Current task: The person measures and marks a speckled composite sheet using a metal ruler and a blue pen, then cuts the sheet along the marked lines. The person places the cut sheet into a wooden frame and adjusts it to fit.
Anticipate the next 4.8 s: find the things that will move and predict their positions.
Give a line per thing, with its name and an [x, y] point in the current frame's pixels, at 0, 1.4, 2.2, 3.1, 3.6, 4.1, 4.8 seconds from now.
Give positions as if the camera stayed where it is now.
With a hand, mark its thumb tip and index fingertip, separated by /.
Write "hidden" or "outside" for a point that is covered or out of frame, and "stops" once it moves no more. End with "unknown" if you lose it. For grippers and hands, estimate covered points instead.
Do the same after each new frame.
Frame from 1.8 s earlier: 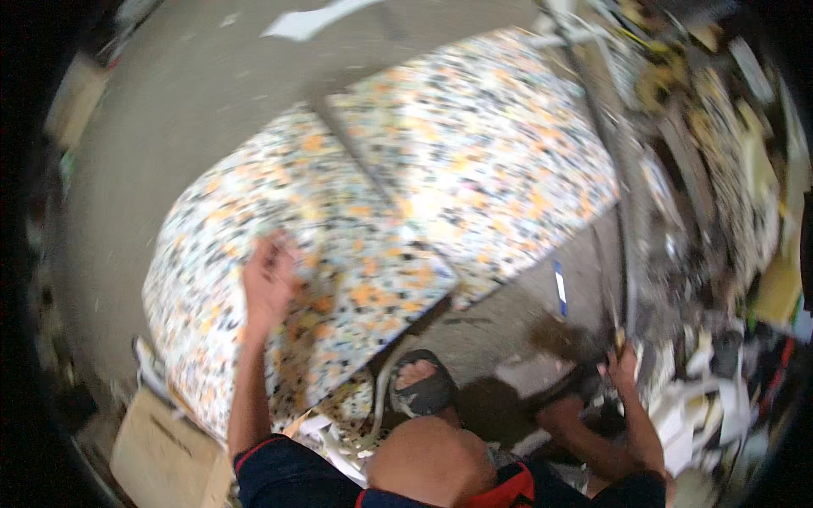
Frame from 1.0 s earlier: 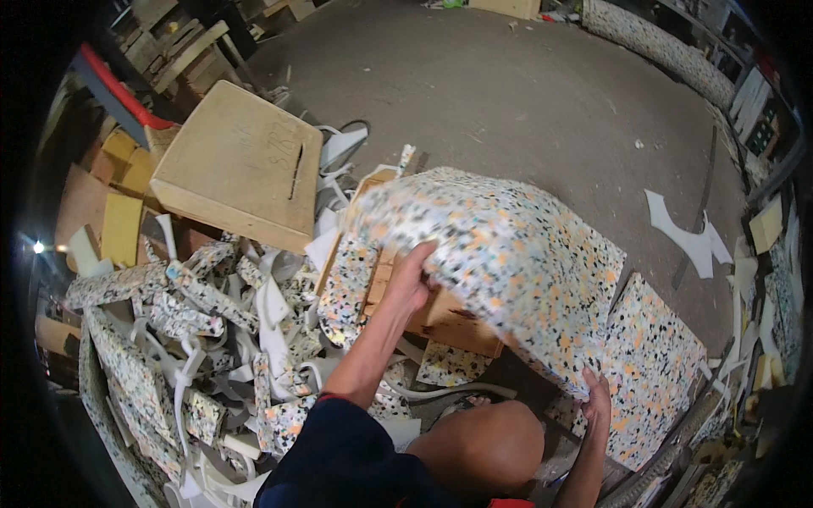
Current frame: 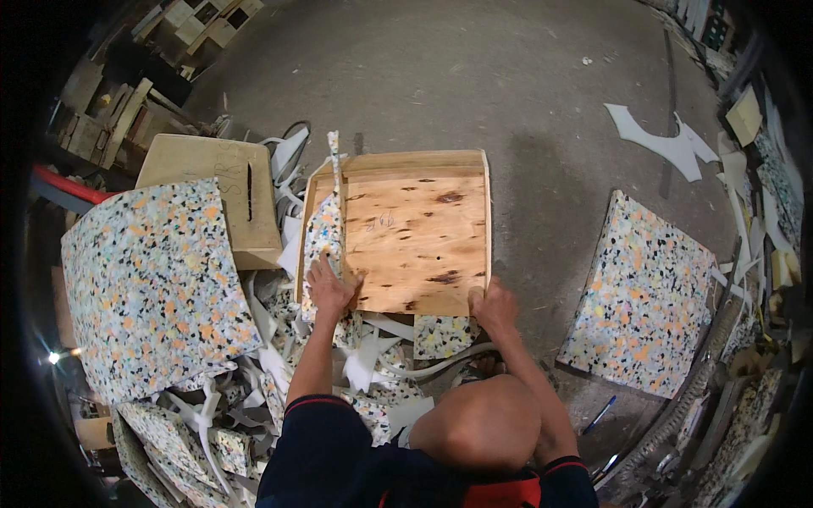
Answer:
cut square speckled foam sheet: [642, 295] [642, 295] [666, 274] [486, 212] [499, 207] [491, 243] [496, 222]
wooden seat frame: [406, 235] [525, 186] [515, 180] [498, 189] [498, 189] [491, 226] [498, 211]
narrow speckled foam offcut: [327, 235] hidden hidden hidden hidden [315, 217] [315, 217]
left hand: [347, 282]/[315, 253] [416, 189]/[407, 193] [409, 178]/[405, 176] [349, 190]/[364, 192] [390, 168]/[379, 170] [412, 324]/[403, 308] [365, 313]/[357, 320]
right hand: [472, 292]/[486, 288] [600, 236]/[603, 239] [710, 318]/[710, 312] [547, 279]/[528, 258] [534, 272]/[553, 270] [572, 260]/[597, 250] [578, 232]/[597, 226]

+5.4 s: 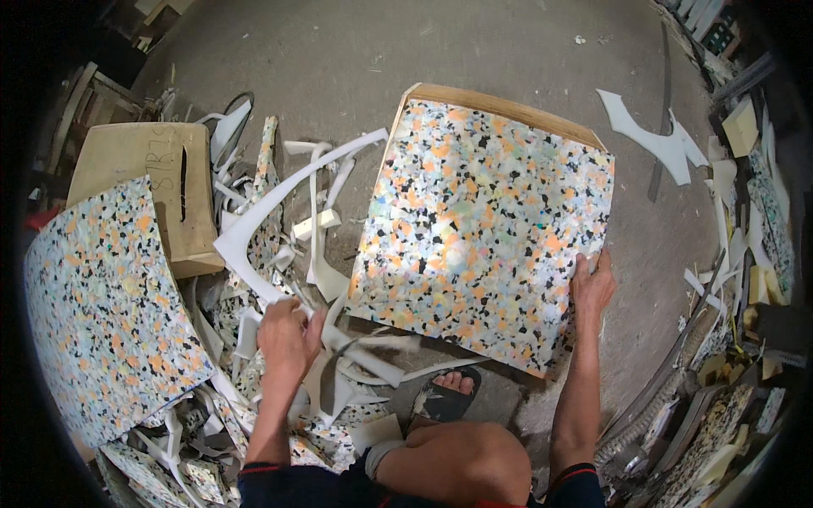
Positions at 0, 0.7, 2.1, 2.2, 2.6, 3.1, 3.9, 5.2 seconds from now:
cut square speckled foam sheet: [483, 231] [525, 202] [554, 181] [555, 180] [554, 183] [579, 200] [433, 224] [400, 199]
wooden seat frame: [483, 218] [480, 194] [483, 202] stops
left hand: [325, 317]/[309, 309] [403, 190]/[381, 194] [605, 133]/[594, 121] [605, 133]/[595, 123] [604, 126]/[591, 120] [596, 263]/[608, 238] [348, 272]/[338, 265] [345, 268]/[340, 280]
right hand: [580, 257]/[602, 248] [606, 196]/[614, 197] [595, 170]/[613, 161] [594, 169]/[612, 160] [593, 188]/[608, 179] [600, 280]/[598, 288] [412, 220]/[425, 181] [363, 164]/[375, 128]

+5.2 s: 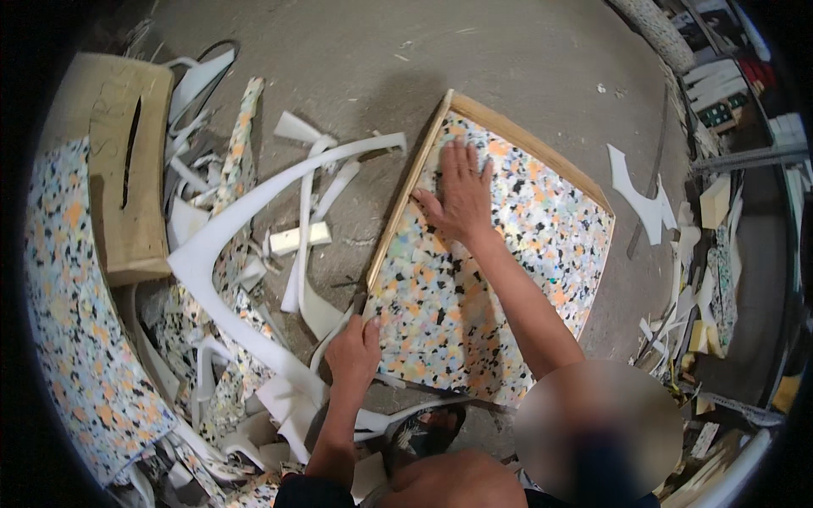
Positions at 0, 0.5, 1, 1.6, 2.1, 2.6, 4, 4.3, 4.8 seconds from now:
cut square speckled foam sheet: [485, 260] [514, 255] [515, 259] [501, 248] [501, 250] [518, 240] [564, 265] [561, 277] [533, 309]
left hand: [374, 322]/[363, 334] [392, 311]/[370, 310] [403, 305]/[375, 304] [487, 286]/[467, 242] [502, 245]/[482, 199] [526, 202]/[516, 164] [572, 217]/[570, 181] [552, 221]/[553, 186] [422, 408]/[389, 379]
right hand: [419, 188]/[448, 145] [476, 155]/[507, 127] [486, 162]/[518, 134] [503, 135]/[518, 136] [494, 125]/[517, 133] [508, 120]/[524, 115] [607, 243]/[627, 231] [570, 318]/[595, 295] [483, 433]/[497, 408]

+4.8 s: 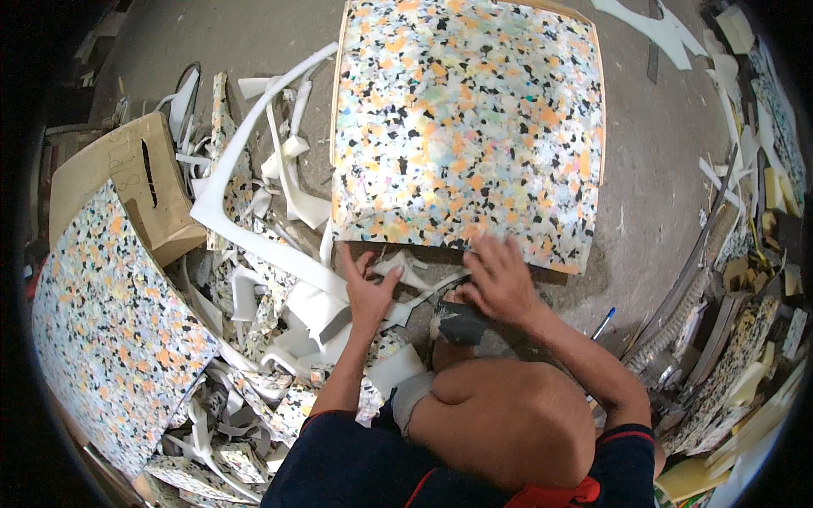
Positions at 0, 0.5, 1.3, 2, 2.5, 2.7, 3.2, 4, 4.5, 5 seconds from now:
cut square speckled foam sheet: [467, 127] [474, 115] [513, 103] outside hidden hidden hidden hidden hidden hidden
wooden seat frame: [467, 124] [462, 116] [465, 96] [463, 13] outside outside outside outside outside outside
left hand: [394, 269]/[360, 246] [368, 216]/[365, 206] [346, 198]/[364, 175] [194, 43]/[204, 29] unknown
right hand: [468, 292]/[468, 253] [490, 275]/[491, 266] [626, 210]/[584, 206] unknown

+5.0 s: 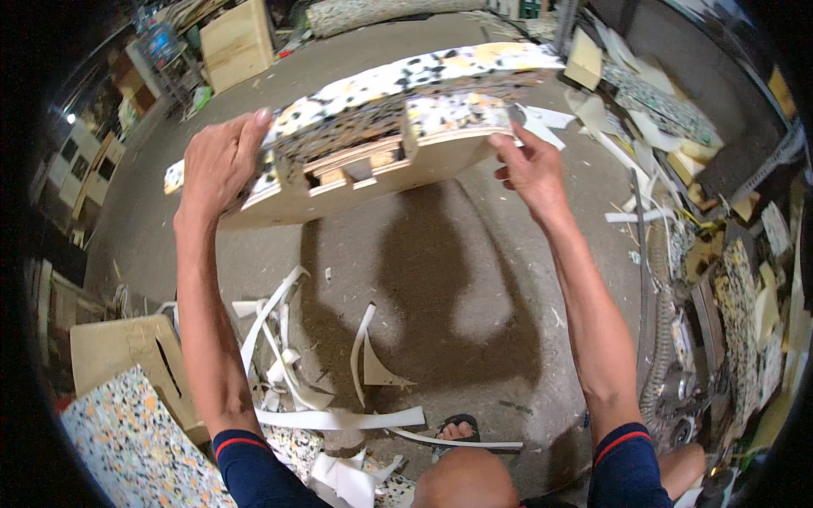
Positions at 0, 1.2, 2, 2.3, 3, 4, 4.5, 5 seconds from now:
cut square speckled foam sheet: [368, 99] [409, 81] [398, 65] [364, 91] [341, 112] [373, 129] [385, 172] [442, 264]
wooden seat frame: [362, 168] [357, 160] [340, 160] [361, 170] [373, 172] [372, 188] [381, 227] [436, 275]
left hand: [264, 108]/[255, 131] [455, 39]/[418, 65] [218, 152]/[163, 145] [236, 220]/[207, 221] [237, 223]/[219, 220] [247, 242]/[226, 237] [258, 275]/[231, 264] [394, 384]/[383, 371]
right hand: [490, 136]/[510, 126] [502, 131]/[525, 117] [516, 128]/[528, 118] [495, 140]/[514, 129] [489, 148]/[509, 138] [498, 169]/[518, 154] [513, 212]/[519, 190] [554, 300]/[552, 295]

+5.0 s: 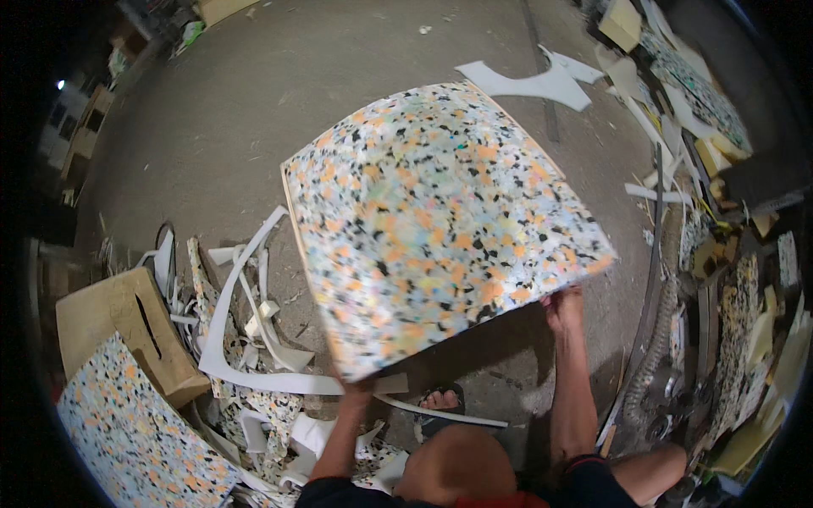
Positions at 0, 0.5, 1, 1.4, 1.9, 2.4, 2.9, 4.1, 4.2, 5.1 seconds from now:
cut square speckled foam sheet: [438, 222] [415, 237] [405, 222] [419, 195] [432, 178] [436, 180] [426, 183] [400, 211] [399, 210] [406, 217]
left hand: [374, 361]/[362, 345] [377, 291]/[350, 267] [377, 200]/[362, 178] [404, 139]/[398, 119] [424, 116]/[412, 101] [420, 106]/[408, 105] [411, 110]/[400, 111] [360, 145]/[345, 150] [358, 142]/[344, 147] [350, 173]/[326, 155]
right hand: [566, 281]/[563, 273] [459, 264]/[478, 227] [394, 202]/[401, 165] [420, 141]/[429, 117] [438, 116]/[455, 94] [438, 120]/[456, 96] [427, 121]/[444, 98] unknown

